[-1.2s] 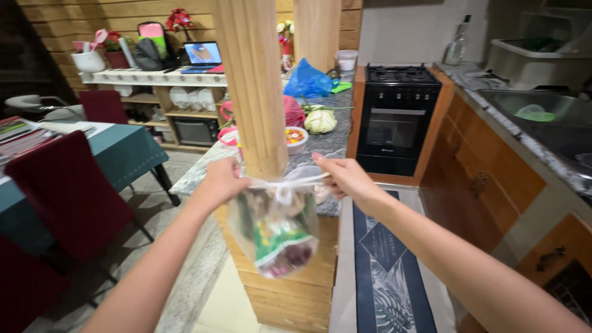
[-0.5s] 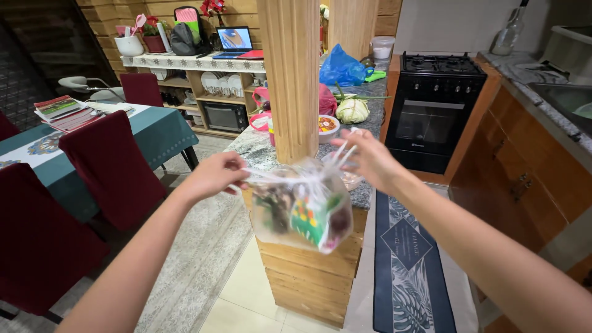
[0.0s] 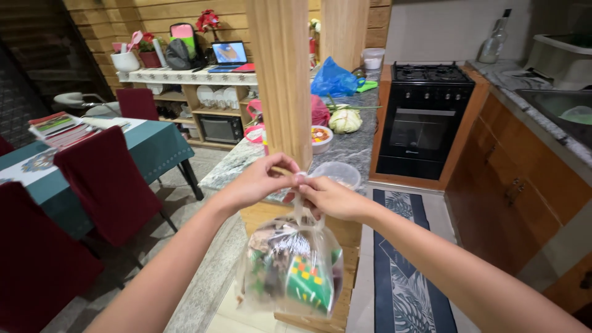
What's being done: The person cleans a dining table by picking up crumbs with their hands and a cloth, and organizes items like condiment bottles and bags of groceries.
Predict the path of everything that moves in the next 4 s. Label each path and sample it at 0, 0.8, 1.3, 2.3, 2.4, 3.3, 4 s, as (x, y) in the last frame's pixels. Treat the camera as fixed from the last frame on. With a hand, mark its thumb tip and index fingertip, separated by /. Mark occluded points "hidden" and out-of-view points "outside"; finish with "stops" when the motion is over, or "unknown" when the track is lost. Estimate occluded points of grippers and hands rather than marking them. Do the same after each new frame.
clear plastic bag of food scraps: (292, 264) (420, 242) (451, 161) (368, 119) (359, 117) (311, 118) (355, 102)
left hand: (300, 181)/(298, 180) (427, 187)/(424, 196) (452, 110)/(456, 117) (350, 115)/(342, 101) (343, 117)/(331, 105) (314, 123)/(295, 102) (373, 101)/(370, 87)
right hand: (296, 188)/(287, 201) (447, 162)/(447, 158) (461, 139)/(456, 125) (373, 95)/(371, 98) (363, 96)/(361, 99) (340, 115)/(335, 108) (391, 120)/(382, 104)

